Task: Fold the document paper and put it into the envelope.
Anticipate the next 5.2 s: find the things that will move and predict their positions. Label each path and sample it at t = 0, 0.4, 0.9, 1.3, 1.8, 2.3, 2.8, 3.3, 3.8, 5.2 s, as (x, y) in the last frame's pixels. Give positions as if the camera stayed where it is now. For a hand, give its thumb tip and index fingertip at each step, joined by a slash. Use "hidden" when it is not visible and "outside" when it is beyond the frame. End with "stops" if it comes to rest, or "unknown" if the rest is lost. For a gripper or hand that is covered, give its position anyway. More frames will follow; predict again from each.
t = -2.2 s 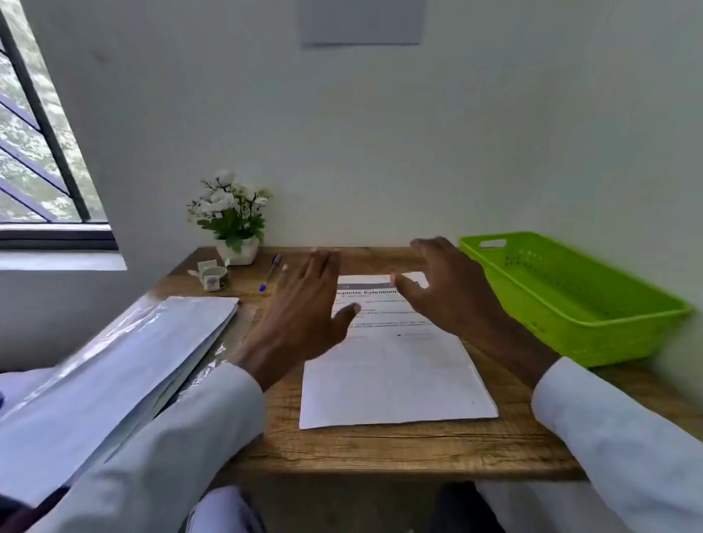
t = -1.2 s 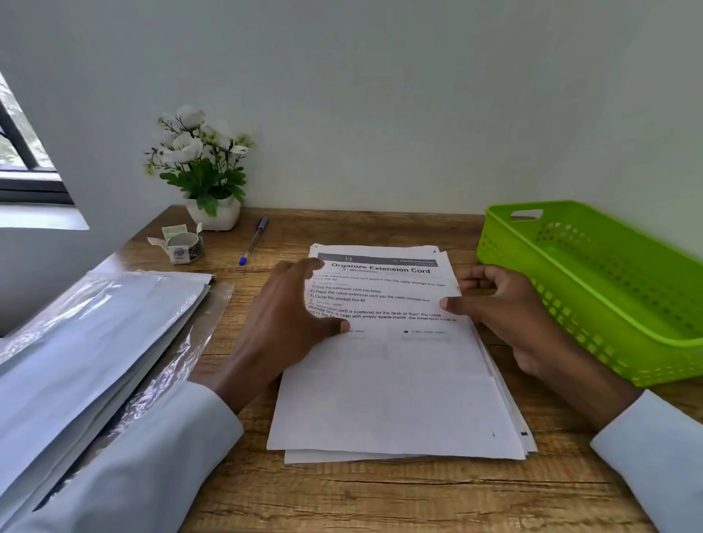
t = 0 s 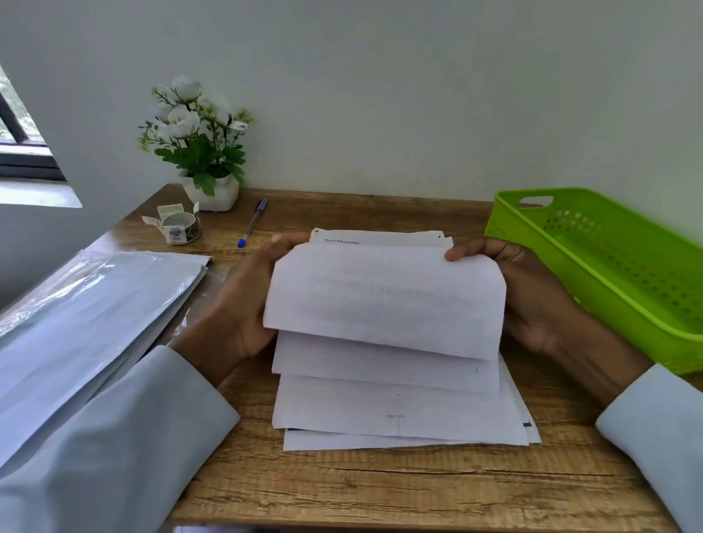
printed instruction sheet with dark header: (384, 313) (389, 288) (387, 286) (386, 269) (387, 304) (386, 306) (428, 311) stops
long white envelope: (88, 330) (88, 330) (88, 330) (88, 330) (88, 330) (88, 330) (88, 330) (61, 379) (71, 342) (280, 294)
left hand: (297, 233)/(322, 236) (330, 265)/(328, 228) (343, 286)/(338, 248) (331, 245)/(324, 241) (329, 291)/(322, 272) (334, 282)/(317, 258) (179, 278)/(150, 271) (156, 315)/(101, 280) (170, 320)/(117, 240) (375, 339)/(374, 231)
right hand: (456, 268)/(453, 263) (458, 248)/(453, 221) (444, 280)/(445, 239) (443, 262)/(452, 251) (453, 298)/(454, 284) (432, 257)/(453, 246) (207, 262)/(217, 247) (155, 281)/(166, 259) (154, 264)/(154, 244) (396, 267)/(388, 261)

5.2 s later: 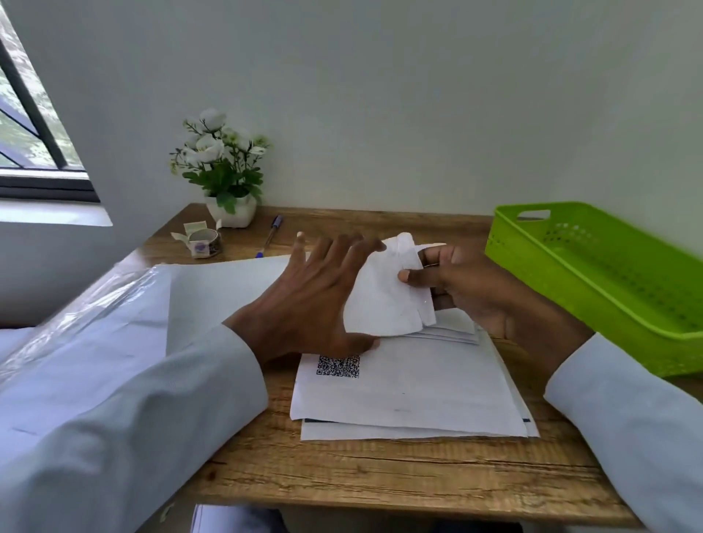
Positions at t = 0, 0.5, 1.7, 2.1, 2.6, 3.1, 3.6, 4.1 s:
printed instruction sheet with dark header: (448, 327) (448, 327) (434, 293) (454, 255) (441, 283) (444, 286) (425, 283) hidden
long white envelope: (297, 299) (321, 281) (266, 257) (254, 249) (277, 253) (300, 260) (306, 254) (323, 256)
left hand: (382, 341)/(381, 243) (373, 326)/(376, 226) (307, 301)/(323, 220) (298, 295)/(309, 204) (305, 303)/(328, 214) (336, 313)/(356, 213) (347, 307)/(363, 212) (359, 304)/(378, 208)
right hand: (401, 275)/(394, 270) (407, 256)/(390, 246) (426, 276)/(417, 259) (461, 245)/(446, 221) (436, 265)/(415, 248) (414, 257)/(403, 227) (414, 257)/(410, 238) (408, 247)/(393, 234)

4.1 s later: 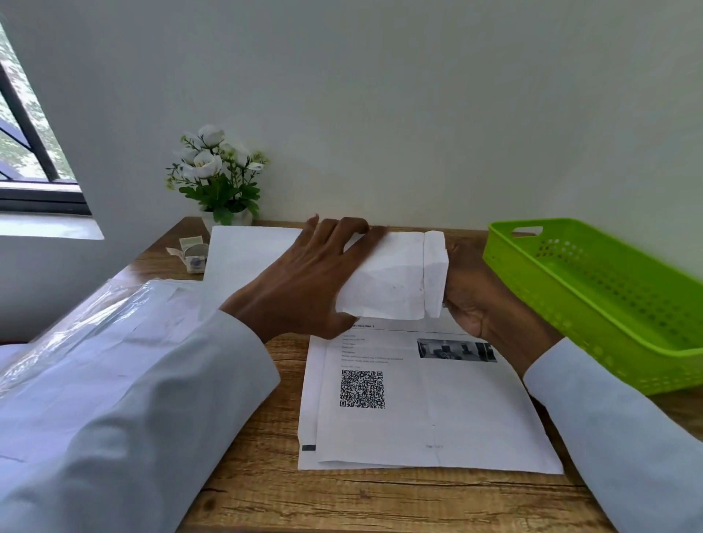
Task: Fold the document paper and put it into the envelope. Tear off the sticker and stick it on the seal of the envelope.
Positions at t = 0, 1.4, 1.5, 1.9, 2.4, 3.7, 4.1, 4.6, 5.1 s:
long white envelope: (324, 274) (414, 377) (410, 378) (401, 386) (404, 387) (380, 292) (358, 292) (354, 335) (346, 342)
left hand: (358, 321)/(377, 225) (369, 254)/(350, 227) (365, 254)/(355, 230) (374, 262)/(368, 263) (389, 260)/(371, 268) (295, 191)/(301, 202) (257, 259)/(260, 257) (263, 320)/(252, 298) (158, 251)/(154, 249)
right hand: (407, 264)/(392, 251) (426, 248)/(434, 223) (424, 250)/(437, 215) (414, 265)/(417, 252) (401, 265)/(402, 257) (421, 290)/(414, 280) (429, 275)/(427, 269) (416, 319)/(422, 306) (299, 238)/(307, 233)

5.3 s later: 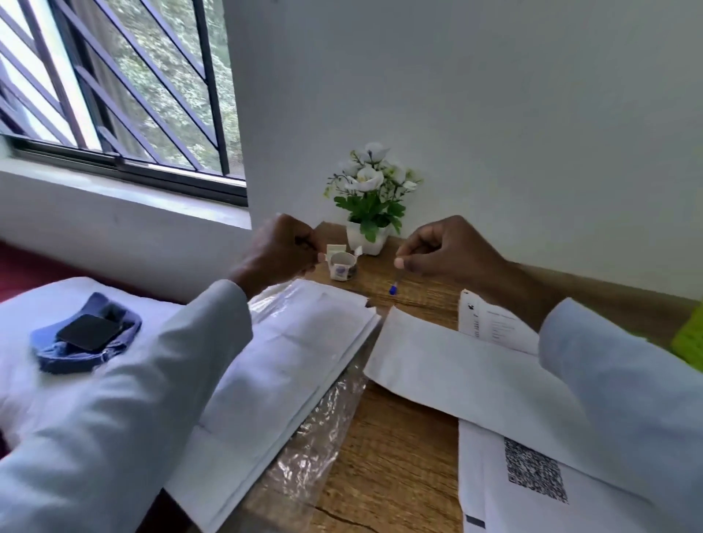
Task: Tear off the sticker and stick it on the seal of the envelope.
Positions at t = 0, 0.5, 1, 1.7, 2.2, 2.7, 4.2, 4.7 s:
small sticker with purple dot: (339, 271) (338, 269) (346, 272) (373, 246) (527, 288) (602, 320) (631, 378) (626, 369)
left hand: (316, 259)/(320, 255) (322, 262)/(341, 253) (333, 256)/(349, 252) (329, 268)/(347, 237) (494, 276)/(492, 285) (578, 315)/(573, 323) (591, 358)/(596, 363) (586, 340)/(601, 346)
right hand: (398, 264)/(400, 260) (343, 270)/(343, 259) (356, 268)/(347, 263) (375, 252)/(380, 248) (523, 299)/(526, 283) (607, 340)/(591, 329) (630, 374)/(668, 369) (627, 365)/(674, 364)

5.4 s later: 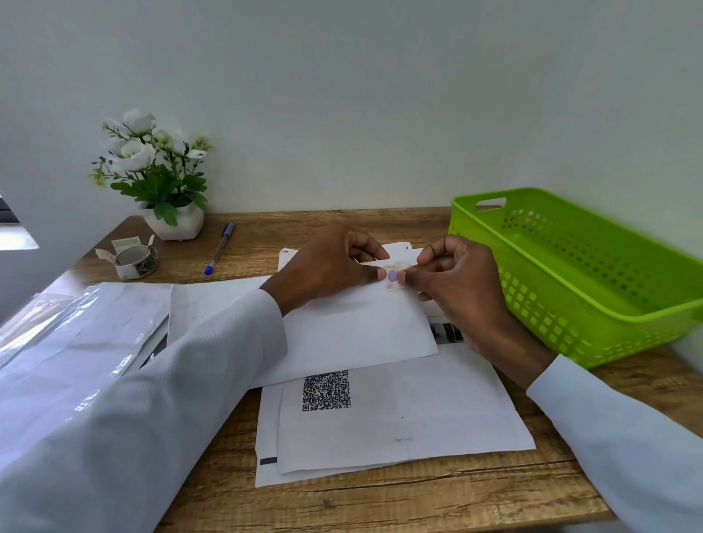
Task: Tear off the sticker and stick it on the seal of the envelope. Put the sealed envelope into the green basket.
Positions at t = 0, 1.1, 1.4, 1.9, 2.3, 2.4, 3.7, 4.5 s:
long white envelope: (302, 324) (368, 257) (474, 153) (491, 103) (533, 123) (557, 123) (546, 248) (549, 243)
small sticker with purple dot: (392, 276) (378, 126) outside outside (507, 2) outside (490, 204) (496, 201)
printed sheet with QR code and photos: (395, 379) (395, 379) (395, 379) (395, 379) (395, 379) (395, 379) (395, 379) (400, 317)
printed sheet with text and table: hidden hidden (426, 433) (426, 433) (426, 433) (426, 433) (426, 433) (345, 361)
left hand: (386, 274)/(387, 261) (360, 155)/(366, 160) (430, 128)/(423, 144) (477, 39)/(468, 53) (497, 110)/(497, 117) (524, 131)/(518, 138) (523, 217)/(480, 195) (313, 299)/(288, 297)
right hand: (392, 273)/(422, 264) (435, 212)/(432, 207) (557, 60)/(572, 53) (599, 29)/(590, 26) (575, 155)/(580, 118) (597, 158)/(606, 133) (581, 239)/(571, 218) (404, 304)/(434, 271)

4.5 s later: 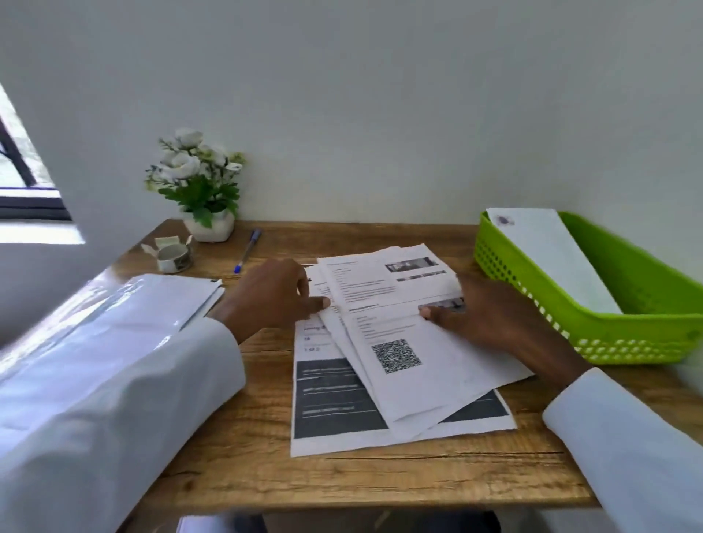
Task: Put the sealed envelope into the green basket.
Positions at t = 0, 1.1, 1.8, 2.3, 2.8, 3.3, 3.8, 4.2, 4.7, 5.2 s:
printed sheet with QR code and photos: (409, 321) (341, 326) (343, 295) (353, 276) (354, 244) (358, 254) (357, 282) (357, 281) (356, 287) (366, 286)
printed sheet with text and table: (357, 352) (360, 397) stops
left hand: (330, 299)/(307, 296) (302, 307)/(294, 271) (294, 277)/(296, 262) (297, 284)/(307, 262) (273, 259)/(293, 245) (303, 256)/(305, 260) (303, 268)/(304, 252) (309, 282)/(303, 240) (292, 267)/(305, 268) (289, 249)/(309, 260)
right hand: (412, 308)/(442, 281) (404, 320)/(416, 284) (402, 275)/(398, 266) (415, 265)/(407, 249) (410, 263)/(401, 246) (425, 245)/(403, 253) (414, 266)/(408, 251) (411, 265)/(409, 248) (419, 270)/(412, 266) (443, 245)/(417, 256)

